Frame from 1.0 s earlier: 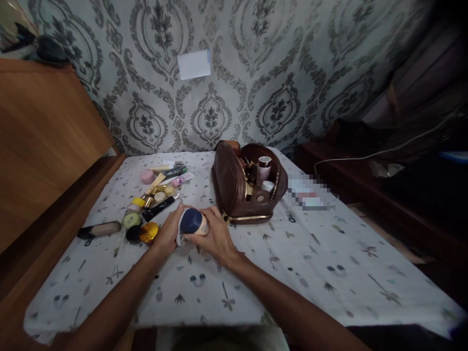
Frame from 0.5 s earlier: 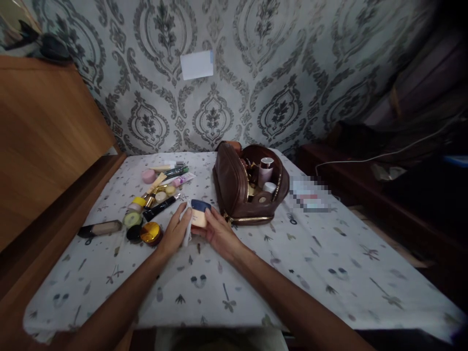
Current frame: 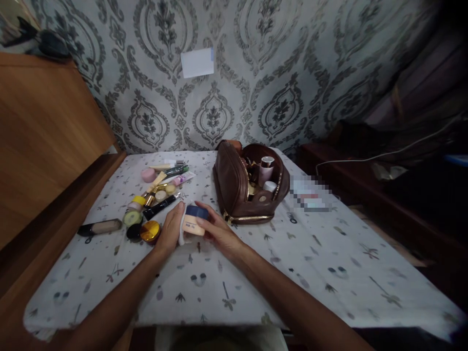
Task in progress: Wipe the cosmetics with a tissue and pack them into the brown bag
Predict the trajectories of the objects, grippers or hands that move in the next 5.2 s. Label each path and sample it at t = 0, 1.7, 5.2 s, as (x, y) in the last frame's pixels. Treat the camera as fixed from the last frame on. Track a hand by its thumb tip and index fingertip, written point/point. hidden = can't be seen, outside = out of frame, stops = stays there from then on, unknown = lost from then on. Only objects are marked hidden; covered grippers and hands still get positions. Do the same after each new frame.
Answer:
cream jar with blue lid: (195, 220) (200, 213) (239, 150)
left hand: (183, 202)/(189, 209) (194, 209)/(199, 225) (192, 214)/(187, 211)
right hand: (196, 217)/(193, 209) (208, 227)/(191, 209) (245, 131)/(244, 134)

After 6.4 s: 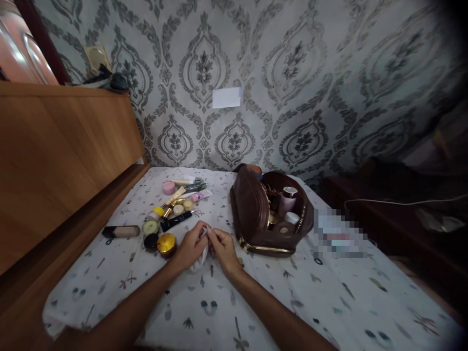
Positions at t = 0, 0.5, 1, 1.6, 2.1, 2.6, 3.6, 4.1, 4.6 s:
white tissue: (200, 255) (194, 252) hidden hidden hidden hidden (190, 234) (201, 234) (193, 241)
round pink jar: (169, 187) (169, 187) (169, 187) (169, 186) (164, 188) (206, 230) (201, 241) (213, 233) (203, 234)
left hand: (209, 234)/(210, 235) (201, 229)/(206, 231) (168, 191)/(168, 192) (176, 189)/(168, 187) (168, 191)/(165, 183) (210, 241)/(210, 219) (200, 217)/(195, 216) (208, 229)/(203, 218) (197, 221)/(197, 214)
right hand: (207, 228)/(212, 246) (208, 227)/(209, 246) (208, 227)/(208, 246) (209, 227)/(208, 247) (205, 229)/(206, 248) (198, 241)/(203, 223) (191, 259)/(196, 230) (217, 233)/(197, 230) (201, 247)/(197, 227)

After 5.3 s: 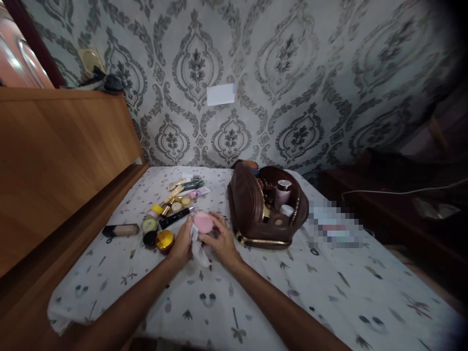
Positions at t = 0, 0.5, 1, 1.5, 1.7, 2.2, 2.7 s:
white tissue: (197, 246) (190, 248) (190, 252) (188, 254) (187, 254) (189, 251) (193, 253)
round pink jar: (203, 223) (199, 229) (198, 230) (199, 228) (199, 226) (205, 223) (278, 143)
right hand: (197, 234)/(202, 215) (194, 238)/(200, 217) (193, 240)/(199, 217) (192, 241)/(202, 217) (195, 237)/(205, 214) (200, 231)/(210, 212) (271, 150)/(282, 138)

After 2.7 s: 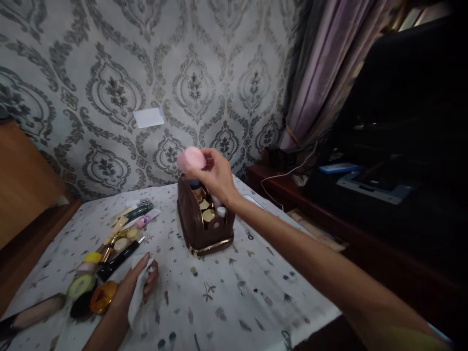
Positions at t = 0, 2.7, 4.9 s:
white tissue: (138, 295) (145, 294) (106, 267)
round pink jar: (192, 161) hidden (199, 193)
red jar with gold lid: (104, 297) (104, 297) (125, 271)
left hand: (155, 253)/(152, 277) (157, 256)/(155, 272) (113, 247)/(112, 246)
right hand: (186, 168)/(195, 156) (178, 184)/(185, 193) (113, 292)/(115, 263)

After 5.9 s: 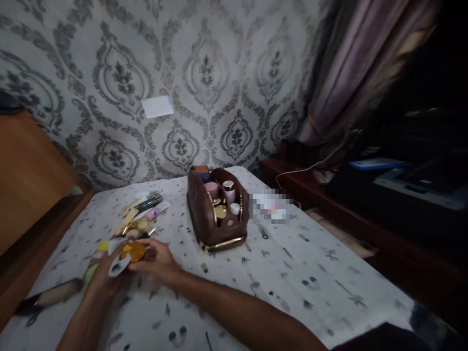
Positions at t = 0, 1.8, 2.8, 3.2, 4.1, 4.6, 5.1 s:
white tissue: hidden (145, 251) (130, 264) (143, 278) (148, 266) (150, 268) (151, 269)
red jar with gold lid: (137, 253) (149, 235) (147, 247) (142, 236) (213, 185) (214, 193) hidden

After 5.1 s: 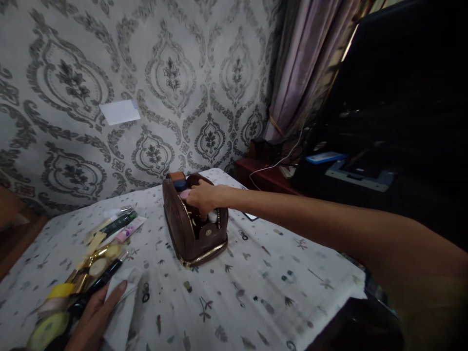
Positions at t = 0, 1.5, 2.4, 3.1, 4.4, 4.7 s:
white tissue: (123, 305) (121, 312) (126, 284) (133, 283) (131, 294) (129, 299)
shiny gold cosmetic tube: (80, 282) (80, 282) (80, 282) (80, 282) (80, 282) (92, 281)
left hand: (126, 280)/(126, 286) (131, 280)/(133, 283) (134, 294)/(132, 261) (133, 287)/(133, 294) (131, 293)/(132, 294) (131, 293)/(136, 286)

